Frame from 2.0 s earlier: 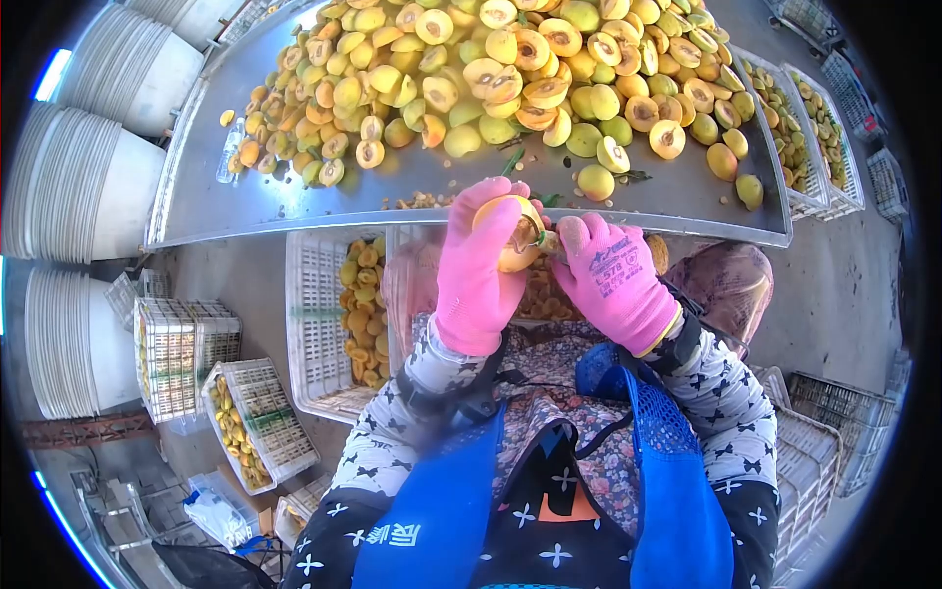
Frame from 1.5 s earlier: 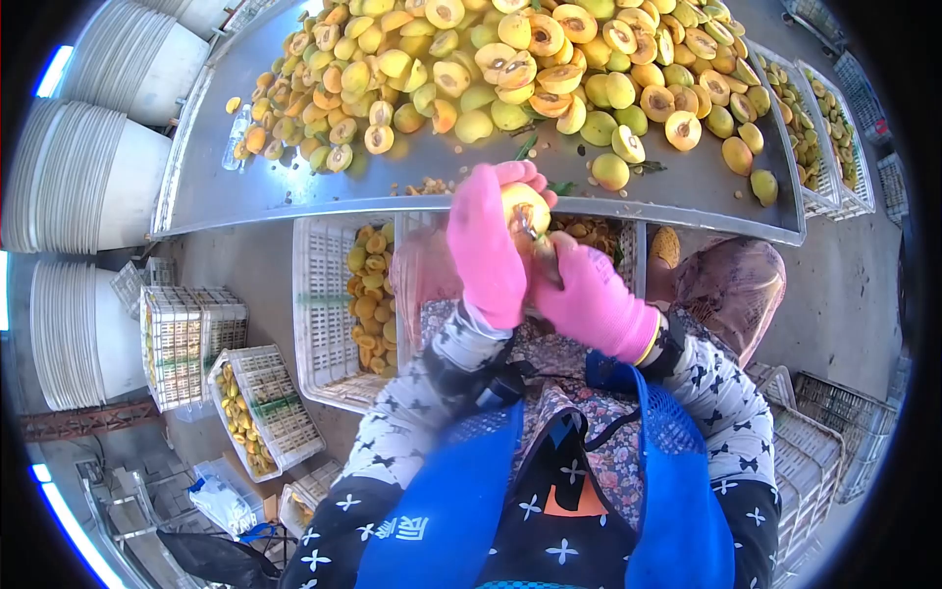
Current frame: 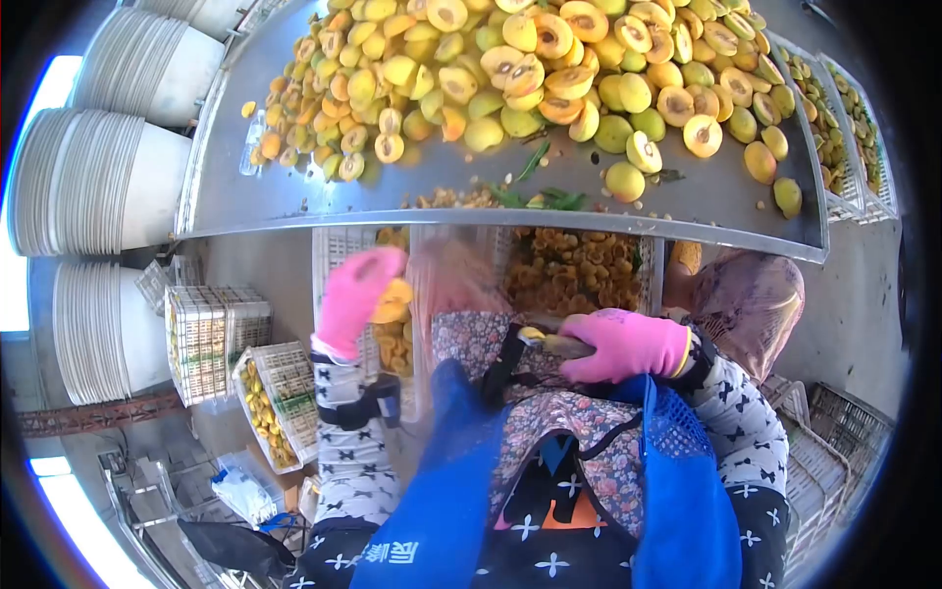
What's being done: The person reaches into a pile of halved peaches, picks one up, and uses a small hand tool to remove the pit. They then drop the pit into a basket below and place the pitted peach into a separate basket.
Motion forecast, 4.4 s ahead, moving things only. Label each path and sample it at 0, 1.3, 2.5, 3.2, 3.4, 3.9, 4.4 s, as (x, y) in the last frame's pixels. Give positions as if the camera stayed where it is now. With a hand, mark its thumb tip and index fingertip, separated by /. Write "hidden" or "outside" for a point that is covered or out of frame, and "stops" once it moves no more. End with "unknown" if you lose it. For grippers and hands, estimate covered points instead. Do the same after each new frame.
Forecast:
metal pitting tool: (556, 345) (600, 216) (564, 286) (592, 336) (632, 260) (616, 276) (584, 255)
yellow peach half: hidden (567, 240) (548, 253) (391, 308) hidden hidden hidden
yellow-green peach half: (483, 133) (483, 133) (483, 133) (483, 133) (483, 133) (495, 168) (542, 234)
left hand: (403, 256)/(407, 248) (579, 248)/(578, 198) (517, 194)/(563, 223) (412, 269)/(410, 241) (431, 173)/(426, 157) (504, 177)/(483, 146) (517, 203)/(558, 179)
right hand: (566, 363)/(570, 345) (581, 240)/(596, 222) (557, 313)/(567, 300) (608, 353)/(620, 337) (628, 291)/(643, 279) (620, 312)/(626, 286) (576, 286)/(590, 242)

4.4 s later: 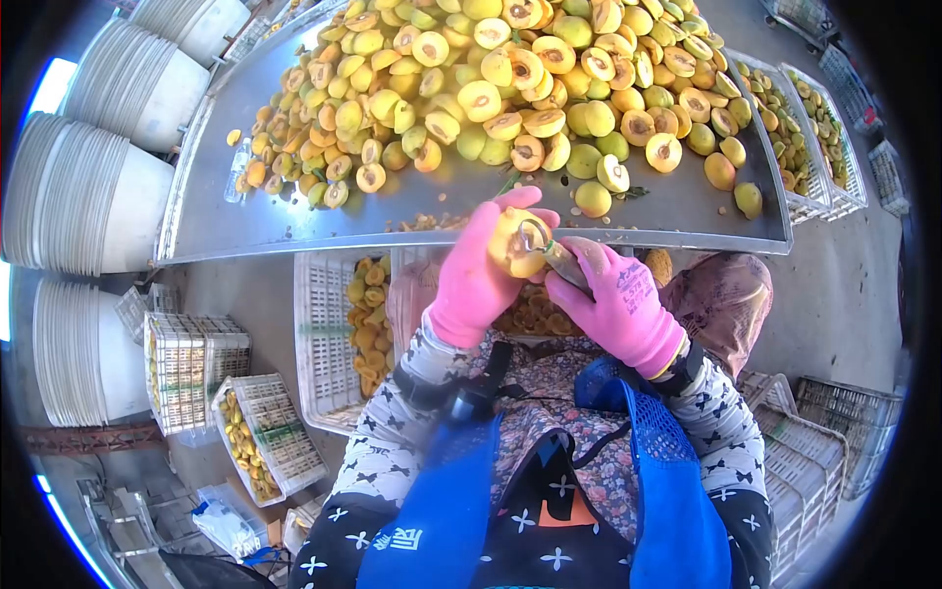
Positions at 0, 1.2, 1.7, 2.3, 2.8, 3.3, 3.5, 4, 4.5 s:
metal pitting tool: (558, 258) (541, 291) (544, 310) (609, 294) (534, 246) (546, 263) (547, 267) (538, 288) (547, 298)
yellow-green peach half: (520, 241) (522, 253) (400, 287) hidden hidden hidden hidden hidden hidden
small orange-yellow peach half: (371, 178) (371, 178) (371, 178) (390, 168) (498, 226) (516, 260) (522, 262) (520, 253) (529, 261)
left hand: (498, 212)/(532, 192) (506, 203)/(545, 239) (394, 248)/(426, 260) (397, 173)/(383, 156) (465, 204)/(499, 177) (502, 216)/(532, 217) (512, 216)/(533, 218) (491, 206)/(526, 214) (502, 217)/(527, 222)
right hand: (553, 286)/(563, 245) (539, 331)/(543, 329) (550, 347)/(554, 336) (603, 312)/(609, 285) (532, 276)/(541, 229) (548, 286)/(554, 257) (549, 296)/(553, 267) (532, 317)/(540, 301) (535, 335)/(546, 297)

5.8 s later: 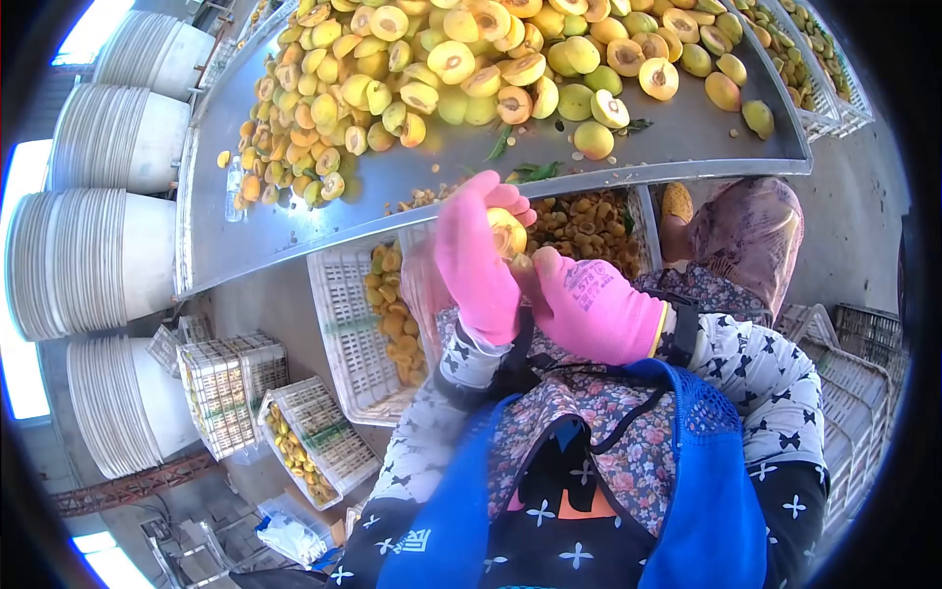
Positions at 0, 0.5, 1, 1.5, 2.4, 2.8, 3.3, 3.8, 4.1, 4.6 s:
metal pitting tool: (524, 274) (525, 273) (556, 284) (646, 251) (573, 208) (554, 235) (566, 255) (565, 264) (563, 297) (619, 258)
small orange-yellow peach half: (503, 234) (506, 232) (390, 267) hidden hidden hidden hidden hidden hidden hidden
round yellow-green peach half: (593, 140) (593, 140) (593, 140) (596, 138) (532, 188) (533, 198) (530, 214) (543, 222) (546, 258) hidden
left hand: (474, 206)/(493, 184) (461, 188)/(501, 166) (373, 238)/(386, 217) (604, 153)/(576, 117) (501, 162)/(519, 136) (516, 172)/(513, 151) (505, 145)/(555, 184) (519, 166)/(560, 216) (531, 203)/(567, 250) (379, 288)/(371, 283)
right hand: (538, 307)/(543, 283) (523, 315)/(533, 303) (578, 323)/(579, 308) (656, 272)/(668, 256) (577, 237)/(581, 194) (552, 268)/(557, 236) (561, 306)/(560, 306) (559, 301)/(559, 284) (560, 338)/(556, 329) (629, 288)/(631, 263)

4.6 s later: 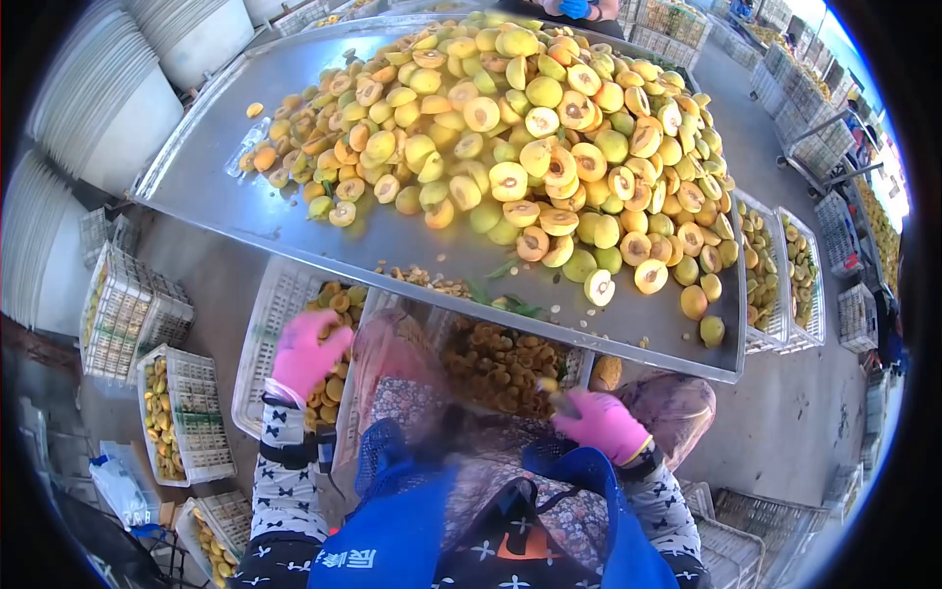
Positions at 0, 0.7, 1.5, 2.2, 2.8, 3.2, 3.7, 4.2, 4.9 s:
metal pitting tool: (559, 399) (606, 375) (621, 341) (628, 343) (629, 338) (630, 340) (618, 338) (625, 338) (643, 288)
left hand: (356, 333)/(348, 324) (537, 223)/(537, 208) (556, 190)/(554, 162) (561, 82)/(544, 42) (599, 77)/(579, 49) (598, 106)/(582, 88) (595, 163)/(572, 158) (596, 159)/(583, 134) (595, 299)/(601, 270)
right hand: (558, 425)/(566, 406) (602, 395)/(608, 372) (616, 365)/(608, 349) (624, 361)/(615, 344) (635, 362)/(621, 347) (632, 359)/(616, 340) (618, 358)/(607, 340) (624, 357)/(613, 340) (619, 309)/(618, 294)

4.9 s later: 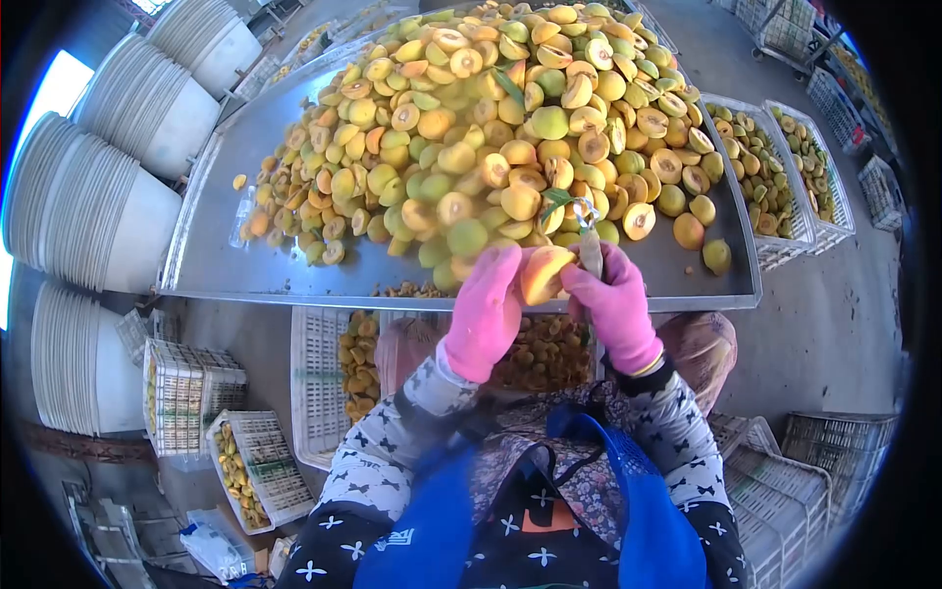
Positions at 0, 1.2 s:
metal pitting tool: (589, 243) (541, 330)
orange-yellow peach half: (545, 274) (508, 323)
left hand: (526, 272)/(528, 242) (502, 319)/(509, 285)
right hand: (565, 273)/(567, 256) (542, 351)/(550, 323)

